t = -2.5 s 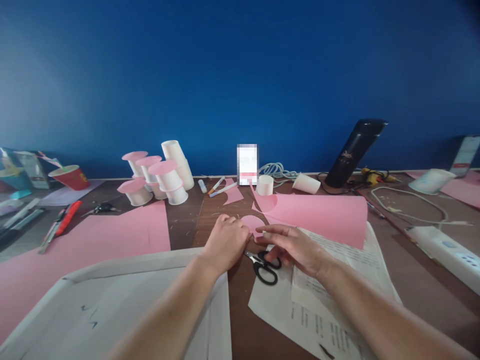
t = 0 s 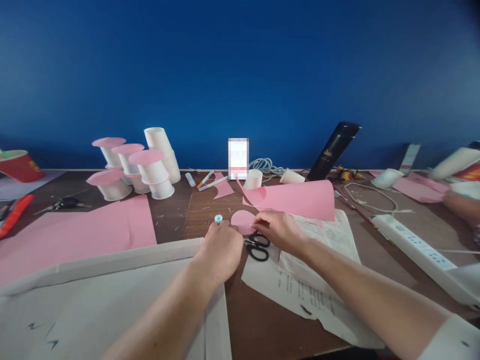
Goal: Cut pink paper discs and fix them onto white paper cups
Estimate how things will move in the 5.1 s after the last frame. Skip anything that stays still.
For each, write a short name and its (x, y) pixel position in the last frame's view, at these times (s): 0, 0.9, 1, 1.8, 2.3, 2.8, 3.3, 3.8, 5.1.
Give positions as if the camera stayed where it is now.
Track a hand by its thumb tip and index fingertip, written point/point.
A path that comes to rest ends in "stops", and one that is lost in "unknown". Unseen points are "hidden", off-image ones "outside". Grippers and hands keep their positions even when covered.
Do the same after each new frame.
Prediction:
right hand: (256, 224)/(255, 226) (251, 229)/(247, 233) (253, 230)/(247, 232) (245, 225)/(246, 227) (253, 237)/(249, 237) (255, 225)/(251, 228) (249, 226)/(250, 229) (251, 233)/(251, 235) (251, 224)/(254, 230)

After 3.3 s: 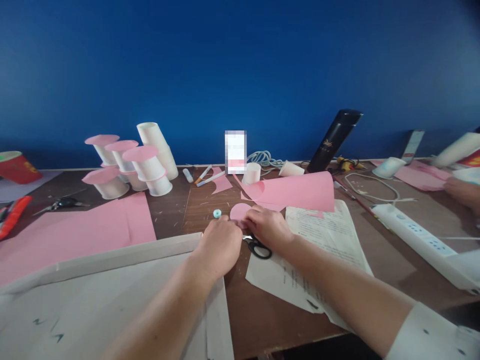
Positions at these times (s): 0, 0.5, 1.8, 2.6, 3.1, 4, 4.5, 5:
right hand: (248, 219)/(249, 223) (250, 226)/(250, 229) (249, 217)/(253, 223) (250, 230)/(248, 231) (253, 219)/(252, 226) (252, 213)/(253, 217) (253, 217)/(252, 220) (249, 221)/(250, 224)

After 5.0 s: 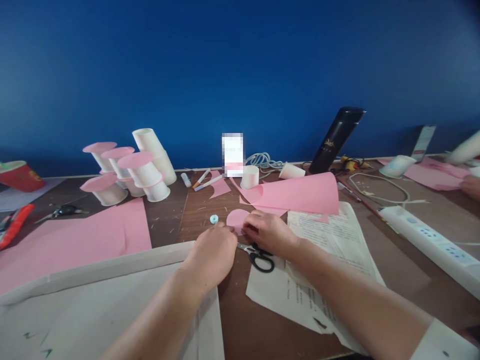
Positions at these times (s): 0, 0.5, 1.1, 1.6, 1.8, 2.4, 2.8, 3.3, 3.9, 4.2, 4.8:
left hand: (225, 242)/(234, 245) (228, 242)/(233, 246) (230, 243)/(233, 247) (228, 244)/(232, 250) (229, 244)/(231, 251) (229, 243)/(231, 250) (231, 244)/(231, 251) (234, 242)/(233, 249) (236, 243)/(234, 250) (228, 228)/(231, 234) (217, 220)/(217, 216)
right hand: (246, 227)/(248, 230) (244, 226)/(247, 229) (243, 226)/(245, 228) (248, 220)/(247, 225) (246, 219)/(247, 222) (242, 232)/(245, 232) (245, 221)/(244, 221) (246, 214)/(246, 215) (244, 213)/(244, 217) stops

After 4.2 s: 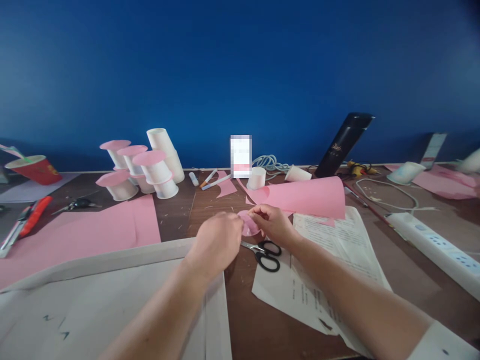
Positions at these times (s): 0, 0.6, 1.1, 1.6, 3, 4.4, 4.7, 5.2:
small teal and white glue stick: (221, 217) (222, 216) (245, 215) (248, 217) (248, 220) (236, 222) stops
left hand: (236, 226)/(238, 233) (224, 218)/(225, 215) (243, 219)/(248, 213) (246, 220)/(250, 215) (247, 221)/(250, 219) (235, 223)/(236, 224) (235, 224)/(236, 227) (231, 225)/(234, 227)
right hand: (251, 214)/(249, 216) (249, 215)/(248, 217) (248, 216)/(243, 220) (249, 215)/(247, 222) (249, 218)/(245, 221) (252, 218)/(252, 220) (252, 221)/(254, 225) (242, 224)/(249, 229)

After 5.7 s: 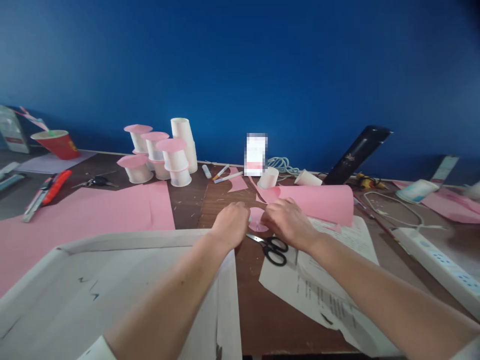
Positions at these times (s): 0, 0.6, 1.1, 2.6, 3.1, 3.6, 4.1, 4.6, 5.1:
pink paper disc: (257, 220) (259, 220) (259, 218) (268, 201) (271, 198) (270, 197) (270, 198) (271, 201) (267, 206)
small teal and white glue stick: (248, 216) (245, 213) (231, 205) hidden hidden hidden hidden (234, 203) (234, 203)
left hand: (245, 218)/(245, 221) (244, 214)/(244, 216) (237, 204)/(238, 192) (253, 197)/(249, 177) (262, 201)/(259, 206) (263, 200)/(259, 206) (263, 201)/(260, 210) (264, 203)/(262, 208) (260, 203)/(257, 211)
right hand: (263, 219)/(266, 224) (269, 209)/(267, 209) (276, 212)/(274, 211) (279, 201)/(280, 195) (281, 199)/(280, 191) (278, 202)/(276, 211) (278, 203)/(277, 214) (279, 201)/(280, 212) (276, 204)/(278, 216)

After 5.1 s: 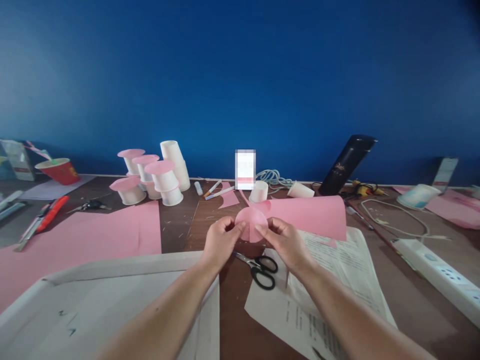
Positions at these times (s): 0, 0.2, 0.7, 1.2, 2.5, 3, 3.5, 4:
left hand: (245, 222)/(244, 229) (245, 222)/(244, 230) (246, 222)/(246, 227) (248, 224)/(247, 227) (250, 227)/(247, 224) (256, 228)/(253, 227) (253, 227)/(251, 228) (251, 224)/(249, 227)
right hand: (259, 223)/(263, 235) (257, 224)/(265, 236) (257, 224)/(265, 237) (257, 225)/(266, 236) (248, 236)/(250, 241) (249, 234)/(248, 238) (248, 238)/(249, 241) (247, 237)/(250, 242)

